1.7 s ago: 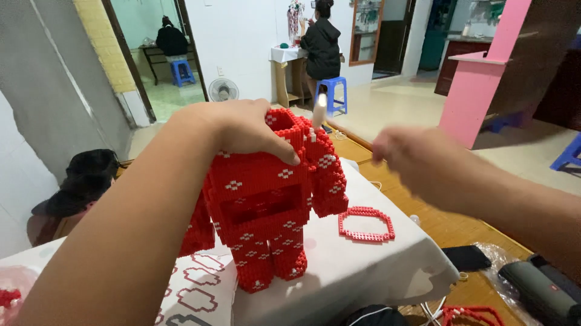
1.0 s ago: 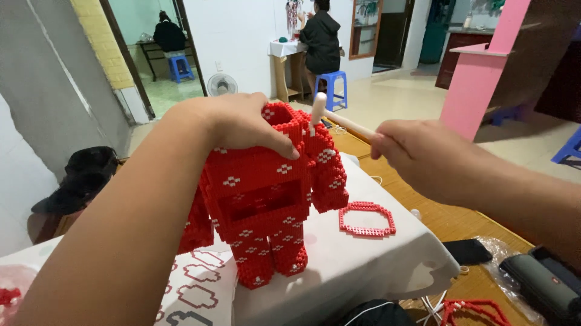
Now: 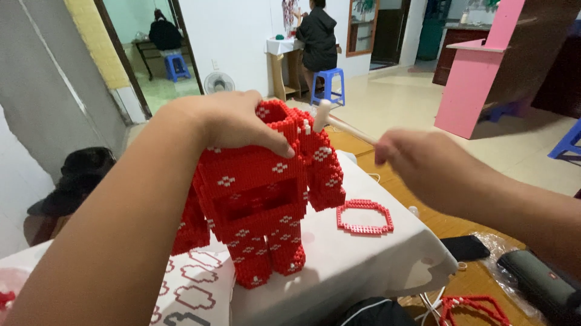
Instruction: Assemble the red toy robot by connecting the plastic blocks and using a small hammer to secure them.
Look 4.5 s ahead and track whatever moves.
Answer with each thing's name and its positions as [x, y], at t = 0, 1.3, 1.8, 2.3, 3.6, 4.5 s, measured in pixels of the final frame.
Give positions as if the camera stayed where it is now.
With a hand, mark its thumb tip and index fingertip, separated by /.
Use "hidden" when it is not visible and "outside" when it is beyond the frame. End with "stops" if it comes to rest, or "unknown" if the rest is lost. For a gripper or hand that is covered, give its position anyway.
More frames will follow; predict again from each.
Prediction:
small white hammer: [347, 129] [393, 65] [364, 99] [340, 126] [374, 118] [300, 231]
left hand: [290, 152]/[265, 123] [290, 152]/[264, 124] [290, 153]/[267, 123] [290, 154]/[264, 126] [276, 96]/[249, 67] [198, 231]/[160, 205]
right hand: [416, 153]/[414, 147] [408, 139]/[397, 145] [407, 111]/[399, 141] [422, 139]/[404, 138] [404, 136]/[398, 174] [309, 239]/[299, 257]

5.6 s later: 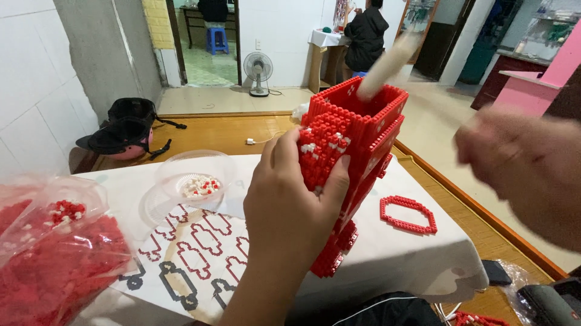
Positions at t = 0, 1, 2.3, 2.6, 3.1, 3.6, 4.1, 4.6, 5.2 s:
small white hammer: [419, 95] [395, 67] [455, 35] [407, 112] [491, 6] [525, 9] [425, 51] [380, 109] [374, 132]
right hand: [480, 123]/[472, 163] [457, 135]/[448, 150] [486, 75]/[492, 141] [449, 137]/[474, 182] [486, 133]/[474, 144] [488, 118]/[465, 139] [464, 114]/[471, 160] [442, 135]/[459, 175] [420, 160]/[455, 193]

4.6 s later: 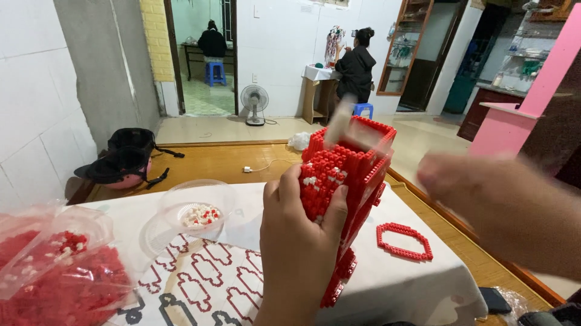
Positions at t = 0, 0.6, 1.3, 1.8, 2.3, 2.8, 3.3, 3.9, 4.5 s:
small white hammer: [372, 143] [369, 163] [448, 85] [364, 178] [369, 159] [475, 83] [378, 165] [376, 144] [418, 85]
left hand: [343, 189]/[303, 165] [344, 189]/[304, 165] [345, 189]/[304, 165] [345, 190]/[305, 166] [345, 191]/[307, 167] [343, 194]/[306, 171] [343, 192]/[306, 169] [346, 193]/[306, 173] [347, 192]/[309, 175]
right hand: [428, 167]/[446, 202] [410, 189]/[444, 219] [435, 168]/[447, 204] [446, 194]/[430, 199] [452, 205]/[437, 204] [453, 193]/[455, 201] [471, 187]/[469, 191] [425, 172]/[447, 204] [461, 156]/[438, 158]

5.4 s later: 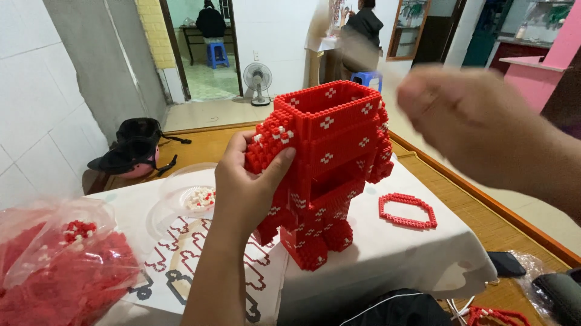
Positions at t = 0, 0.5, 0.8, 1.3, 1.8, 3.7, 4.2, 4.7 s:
red block toy robot: [322, 174] [322, 172] [330, 173] [328, 170] [326, 171] [325, 178] [315, 190] [317, 193]
small white hammer: [359, 53] [381, 99] [405, 170] [359, 141] [357, 152] hidden [549, 72] hidden
left hand: [292, 148]/[274, 140] [275, 142]/[267, 132] [281, 166]/[236, 122] [310, 169]/[298, 106] [310, 170]/[298, 107] [331, 144]/[338, 80] [368, 154]/[358, 82] [363, 154]/[363, 95]
right hand: [404, 106]/[426, 136] [407, 147]/[415, 191] [415, 203]/[404, 236] [422, 174]/[403, 170] [412, 168]/[418, 186] unknown

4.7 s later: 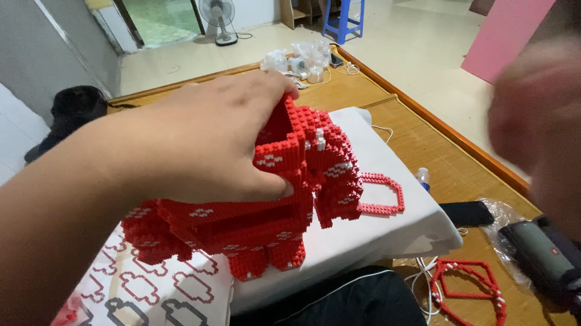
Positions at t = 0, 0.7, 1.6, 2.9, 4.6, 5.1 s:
red block toy robot: [254, 208] [255, 205] [254, 195] stops
small white hammer: hidden hidden [355, 259] [329, 287] [342, 294] [460, 244]
left hand: [285, 188]/[289, 89] [291, 189]/[290, 83] outside outside outside [199, 250]/[118, 170]

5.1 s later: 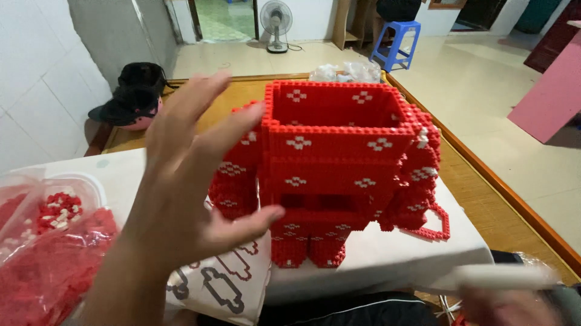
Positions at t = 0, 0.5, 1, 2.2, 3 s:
red block toy robot: [325, 186] [328, 186] [327, 184] [321, 192] [315, 173]
small white hammer: [504, 285] [452, 142] [548, 86] [483, 166] [458, 136]
left hand: [288, 212]/[261, 121] [295, 187]/[293, 124] [293, 186]/[296, 118] [283, 147]/[283, 131] [241, 206]/[267, 101]
right hand: [507, 302]/[508, 304] [556, 223]/[570, 215] [562, 156]/[574, 236] [419, 248]/[440, 240] [392, 184]/[418, 178]

